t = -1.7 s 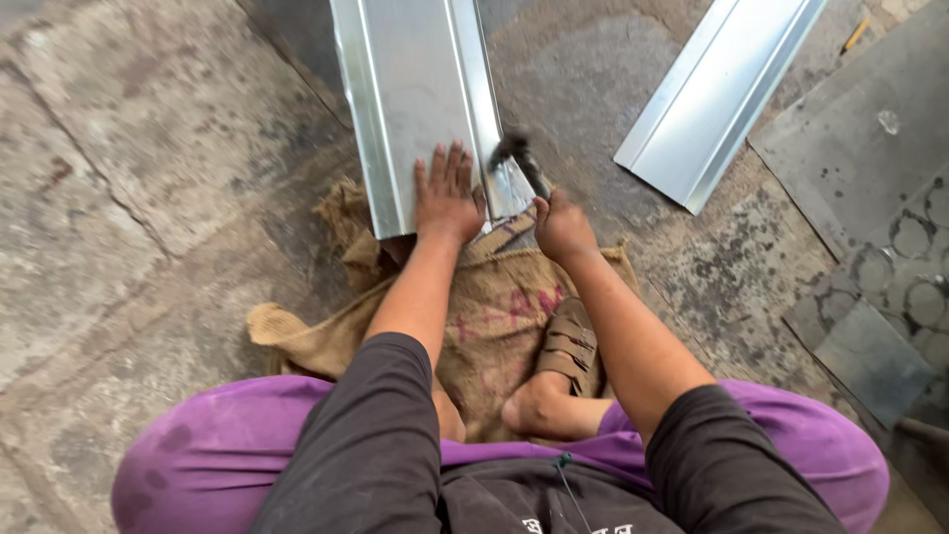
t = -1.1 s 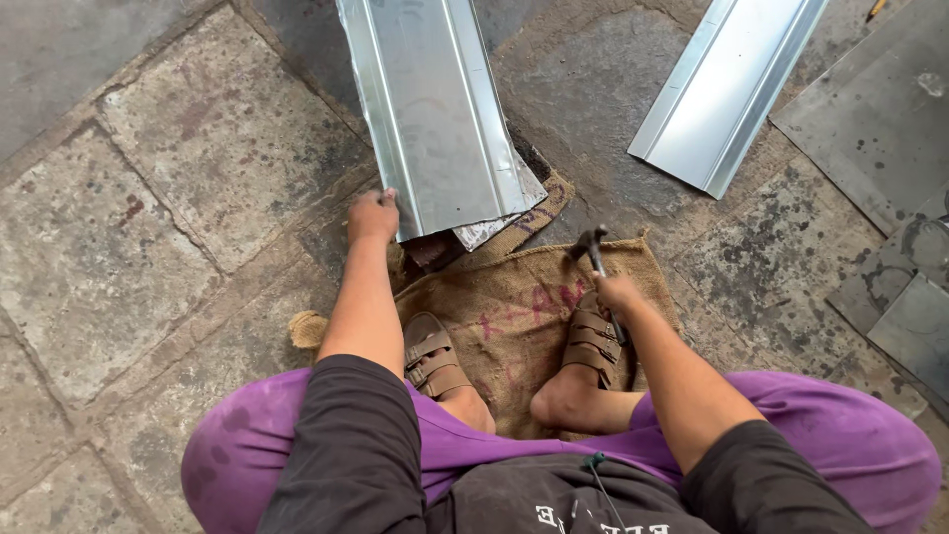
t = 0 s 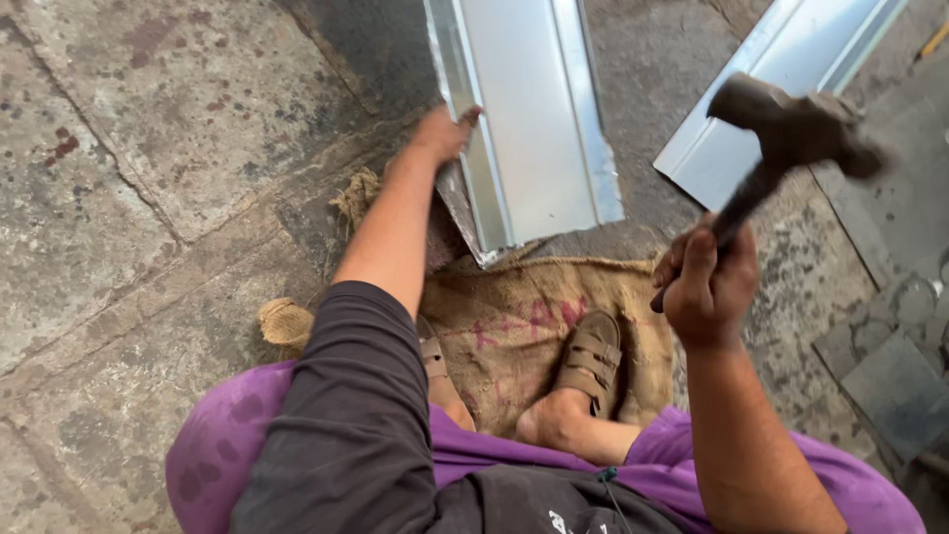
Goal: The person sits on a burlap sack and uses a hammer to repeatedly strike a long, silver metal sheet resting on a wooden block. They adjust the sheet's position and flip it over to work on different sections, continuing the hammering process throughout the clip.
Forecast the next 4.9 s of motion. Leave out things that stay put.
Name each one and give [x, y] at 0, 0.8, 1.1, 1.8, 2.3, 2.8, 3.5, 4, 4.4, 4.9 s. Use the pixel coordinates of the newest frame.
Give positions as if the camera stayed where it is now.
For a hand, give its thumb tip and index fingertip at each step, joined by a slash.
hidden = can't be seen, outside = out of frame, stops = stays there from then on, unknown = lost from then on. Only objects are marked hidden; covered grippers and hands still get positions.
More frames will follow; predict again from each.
long silver metal sheet with notched edges: [519, 92] [529, 100] [534, 103] [536, 102] [536, 101] [533, 100] [530, 107] [538, 109] [539, 106] [533, 99]
dark ball-peen hammer: [753, 190] [580, 166] [790, 309] [516, 235] [585, 276] [709, 339] [522, 247] [537, 259] [588, 279] [531, 262]
left hand: [479, 112]/[457, 121] [489, 108]/[456, 121] [491, 107]/[454, 115] [499, 109]/[461, 119] [498, 111]/[470, 138] [492, 113]/[468, 135] [495, 112]/[463, 124] [493, 103]/[463, 123] [489, 104]/[469, 129] [489, 104]/[470, 137]
right hand: [702, 233]/[693, 238] [577, 228]/[571, 247] [631, 254]/[618, 243] [531, 270]/[538, 265] [555, 273]/[555, 272] [583, 291]/[584, 288] [545, 283]/[551, 295] [559, 290]/[567, 294] [565, 302]/[568, 297] [559, 296]/[567, 298]

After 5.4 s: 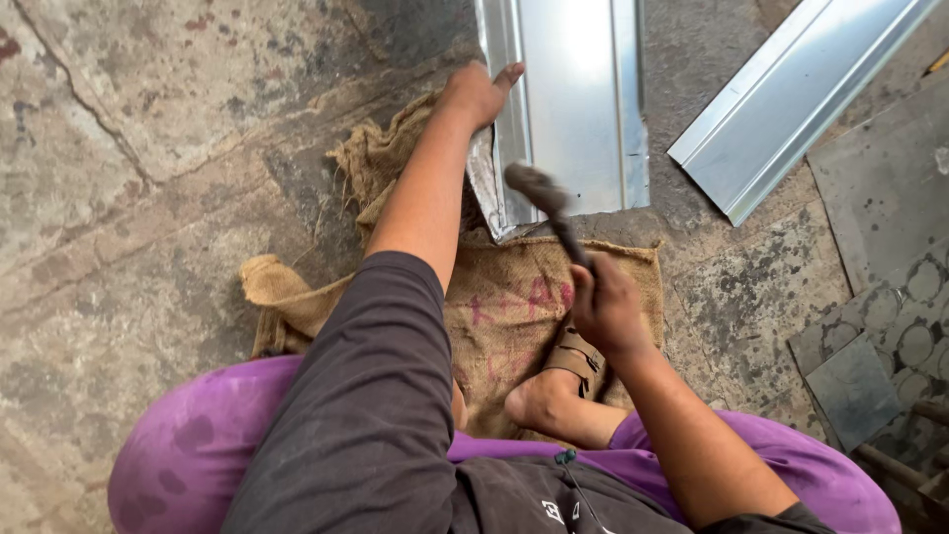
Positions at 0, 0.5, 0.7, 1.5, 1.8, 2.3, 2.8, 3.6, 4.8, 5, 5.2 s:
long silver metal sheet with notched edges: [566, 71] [566, 76] [565, 69] [569, 65] [566, 56] [578, 35] [552, 56] [491, 80] [475, 53] [472, 54] [477, 61]
dark ball-peen hammer: [560, 227] [567, 228] [546, 180] [538, 194] [615, 229] [593, 284] [584, 310] stops
left hand: [521, 62]/[487, 88] [523, 68]/[483, 83] [524, 67]/[482, 80] [521, 68]/[489, 92] [521, 66]/[487, 69] [516, 97]/[500, 96] [582, 179]/[578, 210] [490, 260]/[490, 272] [475, 253]/[461, 265] [477, 261]/[462, 286] [485, 270]/[472, 298]
right hand: [576, 267]/[579, 267] [568, 248]/[572, 248] [567, 229]/[574, 241] [546, 233]/[553, 245] [608, 266]/[600, 283] [578, 285]/[576, 294] outside outside [533, 228]/[578, 208] [527, 223]/[535, 242] [533, 238]/[529, 264]

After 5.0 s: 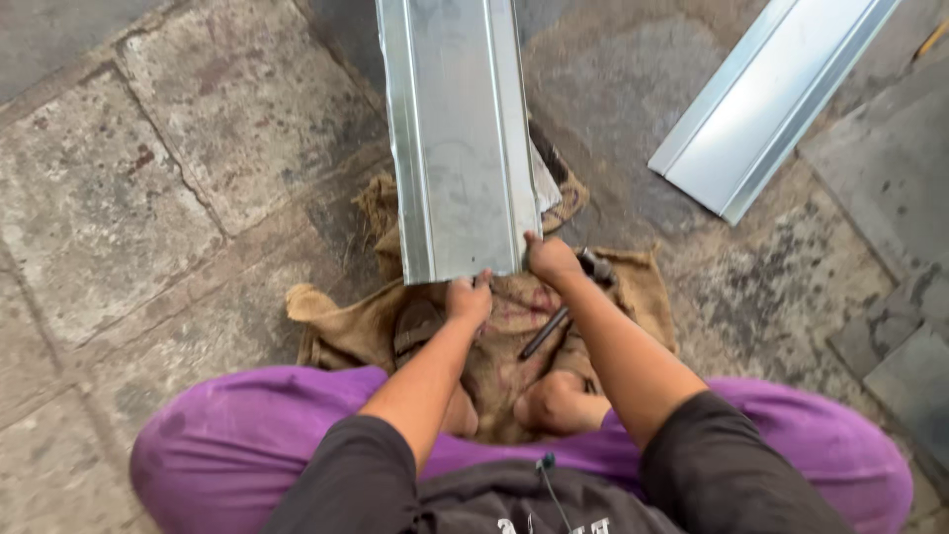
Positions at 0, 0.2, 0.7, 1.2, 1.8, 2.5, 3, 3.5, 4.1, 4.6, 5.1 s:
long silver metal sheet with notched edges: [457, 107] [457, 110] [467, 99] [477, 104] [546, 94] [538, 101] [533, 102] [534, 106] [557, 104] [543, 102] [549, 104]
dark ball-peen hammer: [568, 304] [568, 304] [568, 304] [568, 304] [568, 304] [568, 288] [590, 247] [681, 125] [687, 150] [679, 129] [609, 136]
left hand: [489, 271]/[480, 296] [492, 275]/[486, 303] [445, 280]/[441, 294] [391, 231]/[388, 248] [361, 179]/[328, 201] [356, 177]/[323, 197] [361, 174]/[329, 196] [370, 176]/[337, 195] [374, 168]/[346, 187] [371, 164]/[348, 182] [369, 161]/[342, 183]
right hand: [528, 232]/[544, 251] [533, 243]/[539, 270] [492, 262]/[491, 275] [441, 264]/[452, 286] [591, 279]/[607, 283] [569, 290]/[607, 269] [604, 240]/[604, 237] [767, 184]/[778, 146] [857, 216]/[778, 189] [717, 151]/[682, 166] [623, 180]/[607, 208]

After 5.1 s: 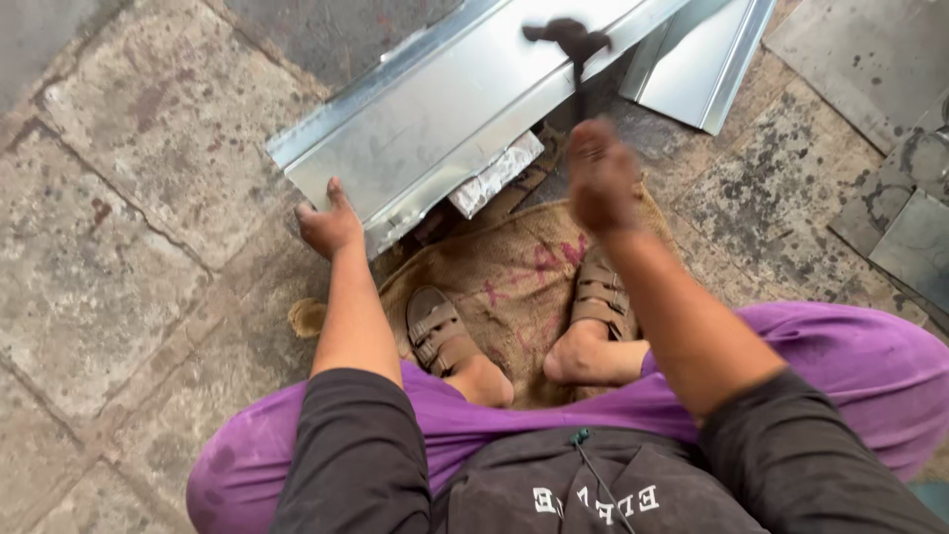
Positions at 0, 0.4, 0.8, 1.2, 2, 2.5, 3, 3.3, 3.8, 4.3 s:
long silver metal sheet with notched edges: [501, 67] [504, 59] [496, 74] [505, 62] [524, 49] [505, 50] [507, 46] [512, 39] [455, 81] [452, 91]
dark ball-peen hammer: [578, 89] [619, 136] [668, 35] [520, 132] [517, 178] [538, 150] [546, 159] [518, 168] [549, 163] [565, 142]
left hand: [334, 174]/[314, 203] [337, 177]/[314, 205] [337, 182]/[318, 208] [342, 182]/[325, 206] [346, 182]/[325, 206] [339, 178]/[319, 203] [338, 176]/[315, 203] [329, 177]/[308, 202] [193, 219]/[167, 246] [400, 218]/[386, 160]
right hand: [598, 128]/[588, 161] [605, 165]/[600, 155] [629, 111]/[609, 130] [551, 166]/[553, 189] [543, 191]/[551, 203] [556, 180]/[550, 173] [549, 188]/[545, 194] [526, 185]/[538, 196] [544, 174]/[552, 199] [564, 161]/[571, 187]

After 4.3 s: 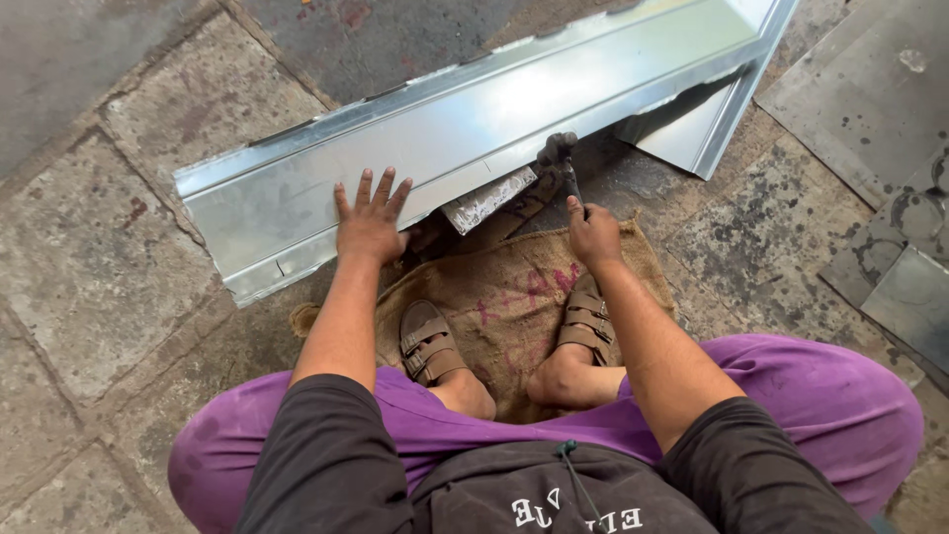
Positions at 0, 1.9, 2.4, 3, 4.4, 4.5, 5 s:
long silver metal sheet with notched edges: [474, 125] [470, 140] [476, 128] [477, 125] [466, 143] [467, 139] [471, 134]
dark ball-peen hammer: [569, 175] [643, 89] [528, 186] [525, 162] [552, 202] [507, 208] [528, 203]
left hand: [413, 233]/[407, 179] [422, 242]/[407, 194] [426, 238]/[405, 188] [432, 227]/[407, 190] [429, 234]/[402, 198] [428, 232]/[400, 194] [429, 240]/[398, 198]
right hand: [571, 198]/[576, 224] [641, 142]/[612, 157] [542, 199]/[545, 208] [544, 188]/[545, 197] [538, 218]/[539, 232] [521, 220]/[530, 235] [539, 222]/[550, 237]

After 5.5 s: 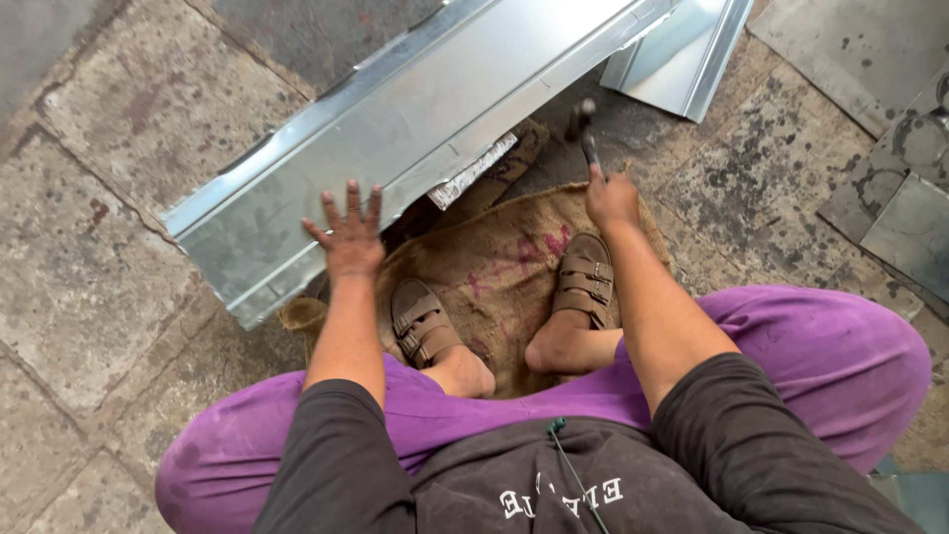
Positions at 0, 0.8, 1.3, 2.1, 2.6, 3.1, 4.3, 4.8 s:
long silver metal sheet with notched edges: [427, 101] [407, 128] [401, 131] [400, 131] [401, 125] [401, 126] [412, 129] [416, 111]
dark ball-peen hammer: [589, 147] [582, 105] [552, 105] [518, 104] [505, 152] [506, 154] [524, 146] [523, 138]
left hand: [353, 237]/[374, 189] [370, 215]/[406, 170] [361, 229]/[396, 176] [399, 209]/[427, 166] [392, 208]/[429, 162] [390, 209]/[425, 164] [411, 209]/[425, 167] [392, 209]/[421, 161]
right hand: [591, 167]/[595, 190] [589, 128]/[600, 159] [570, 127]/[580, 155] [545, 129]/[545, 145] [529, 163]/[534, 186] [527, 173]/[530, 182] [537, 160]/[539, 177] [544, 151]/[549, 153]

